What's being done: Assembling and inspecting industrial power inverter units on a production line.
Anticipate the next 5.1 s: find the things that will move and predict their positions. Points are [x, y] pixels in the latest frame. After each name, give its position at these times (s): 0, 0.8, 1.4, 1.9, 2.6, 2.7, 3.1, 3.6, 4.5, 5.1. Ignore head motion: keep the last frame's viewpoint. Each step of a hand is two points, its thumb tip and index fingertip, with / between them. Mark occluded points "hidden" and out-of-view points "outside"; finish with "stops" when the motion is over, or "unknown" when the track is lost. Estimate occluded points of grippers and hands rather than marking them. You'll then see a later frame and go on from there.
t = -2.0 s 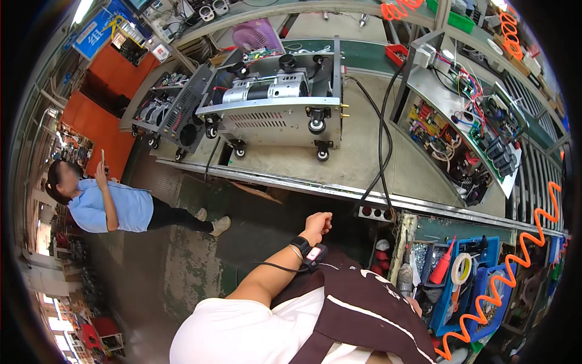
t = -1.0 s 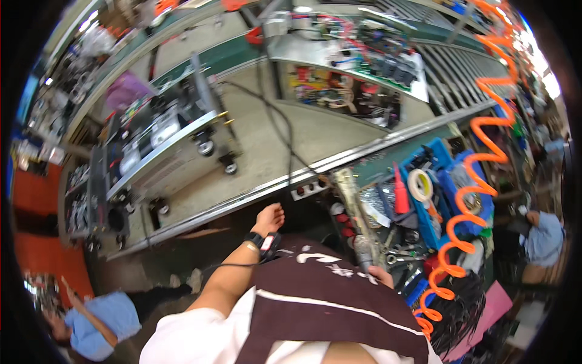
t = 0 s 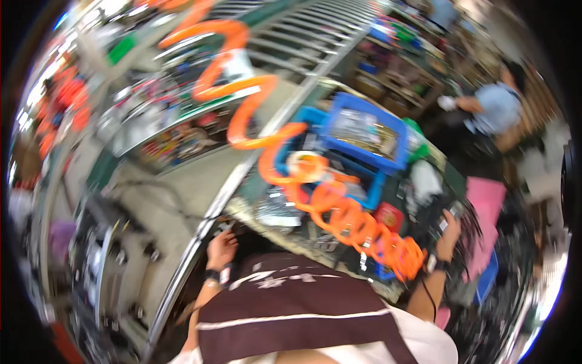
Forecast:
orange coiled air hose: [273, 159] [294, 144] [338, 97] stops
black-handled pliers: hidden [351, 250] [351, 250] [351, 250] [351, 250] [351, 250] [352, 252] [262, 161] [238, 126] [238, 130]
left hand: [228, 232]/[226, 235] [214, 231]/[214, 232] [214, 222]/[211, 217] [177, 222]/[182, 220] [224, 191]/[227, 194] [232, 189]/[235, 192] [225, 186]/[229, 188] [230, 159]/[233, 159] [237, 151]/[242, 151] [237, 151]/[241, 152]
right hand: [447, 213]/[449, 212] [449, 233]/[462, 245] [492, 199]/[497, 198] [265, 217]/[267, 208] [335, 257]/[362, 247] [332, 258]/[360, 248] [336, 261]/[354, 254] [285, 183]/[270, 170] [256, 142]/[253, 136] [258, 144]/[255, 139]

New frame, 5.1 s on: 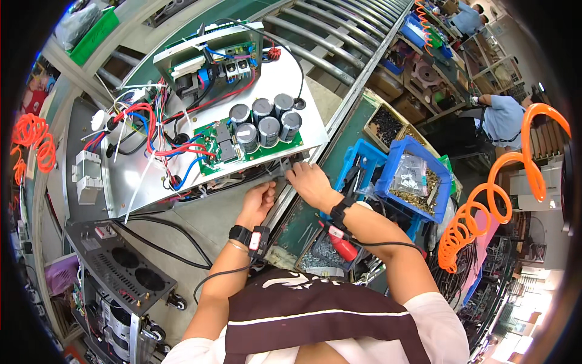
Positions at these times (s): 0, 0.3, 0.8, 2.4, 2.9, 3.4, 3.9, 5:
black-handled pliers: [286, 177] [303, 165] [292, 161] [340, 233] [369, 298] [410, 290] hidden hidden
small clear plastic sleeves: [274, 181] [282, 165] hidden [259, 205] [312, 246] [356, 277] hidden hidden
left hand: [268, 183]/[274, 185] [279, 168]/[282, 175] [278, 161]/[281, 167] [256, 212]/[259, 217] [322, 262]/[322, 266] [345, 281]/[345, 285] [375, 266]/[372, 268] [371, 267]/[370, 267]
right hand: [299, 182]/[296, 175] [318, 175]/[313, 160] [303, 168]/[301, 158] [311, 224]/[300, 212] [337, 281]/[321, 264] [380, 287]/[391, 274] [398, 303]/[397, 286] [445, 210]/[445, 206]

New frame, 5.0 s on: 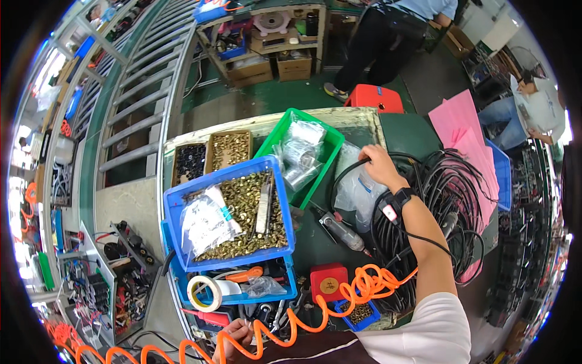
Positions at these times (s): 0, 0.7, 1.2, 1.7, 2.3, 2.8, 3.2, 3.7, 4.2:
small clear plastic sleeves: hidden hidden outside outside outside [502, 314] [525, 266] [539, 196] [533, 132]
left hand: [247, 329]/[250, 328] [242, 352]/[247, 355] outside outside outside [495, 322]/[498, 318] [523, 273]/[523, 267] [538, 195]/[537, 198] [532, 134]/[532, 135]
right hand: [369, 163]/[363, 159] [387, 358]/[388, 353] outside outside outside [505, 317]/[504, 316] [527, 267]/[527, 266] [542, 195]/[542, 195] [533, 131]/[533, 130]

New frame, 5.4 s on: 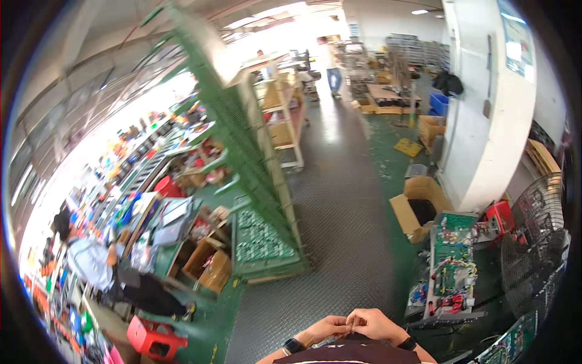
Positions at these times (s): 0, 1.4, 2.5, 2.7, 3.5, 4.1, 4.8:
small clear plastic sleeves: [350, 325] [294, 312] [165, 341] [154, 360] [120, 350] [113, 337] [125, 309]
small dark terminal piece: hidden hidden hidden hidden hidden [149, 257] [125, 250]
left hand: [351, 326]/[351, 331] [300, 312]/[298, 314] [159, 339]/[160, 340] [144, 361]/[146, 362] [115, 347]/[117, 350] [111, 333]/[113, 335] [126, 304]/[128, 305]
right hand: [353, 329]/[350, 325] [296, 310]/[291, 312] [160, 299]/[161, 303] [146, 300]/[147, 303] [114, 295]/[116, 297] [147, 263]/[150, 259] [126, 250]/[125, 249]

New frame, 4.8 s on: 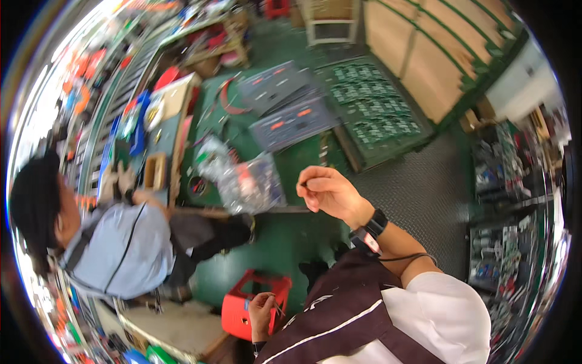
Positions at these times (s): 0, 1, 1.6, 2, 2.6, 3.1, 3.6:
small clear plastic sleeves: [277, 308] hidden [486, 97] [453, 35] [429, 1] outside outside
small dark terminal piece: [303, 185] [529, 128] [502, 65] hidden hidden hidden hidden
left hand: [273, 297]/[276, 295] [495, 151]/[493, 152] [484, 91]/[483, 91] [449, 29]/[449, 30] outside outside outside
right hand: [313, 182]/[305, 180] [528, 130]/[530, 129] [503, 65]/[504, 67] [478, 80]/[479, 84] [460, 67]/[461, 70] outside outside/[415, 0]

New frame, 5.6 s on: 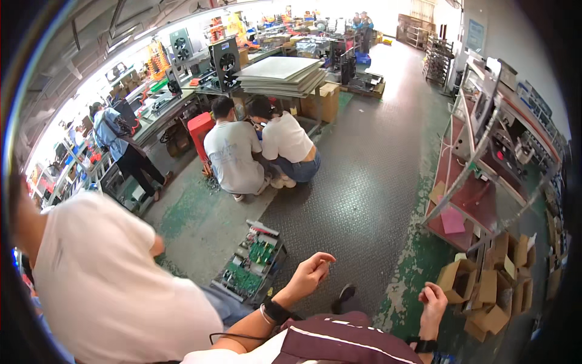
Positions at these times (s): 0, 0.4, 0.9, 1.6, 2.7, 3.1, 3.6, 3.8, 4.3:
small clear plastic sleeves: hidden hidden hidden hidden hidden [305, 51] [283, 56] [281, 57] hidden
small dark terminal piece: hidden [404, 155] [402, 116] [371, 68] [330, 50] [305, 51] hidden hidden hidden
left hand: [327, 267]/[333, 264] [336, 164]/[338, 162] [350, 101]/[351, 100] [344, 75]/[344, 75] [330, 55]/[330, 56] [304, 51]/[306, 52] [284, 57]/[284, 57] [282, 58]/[282, 58] [298, 60]/[298, 60]
right hand: [426, 289]/[425, 286] [409, 156]/[405, 154] [403, 118]/[403, 117] [373, 69]/[371, 68] [331, 50]/[330, 50] [305, 51]/[304, 51] [284, 54]/[282, 55] [280, 55]/[279, 56] [253, 77]/[252, 77]

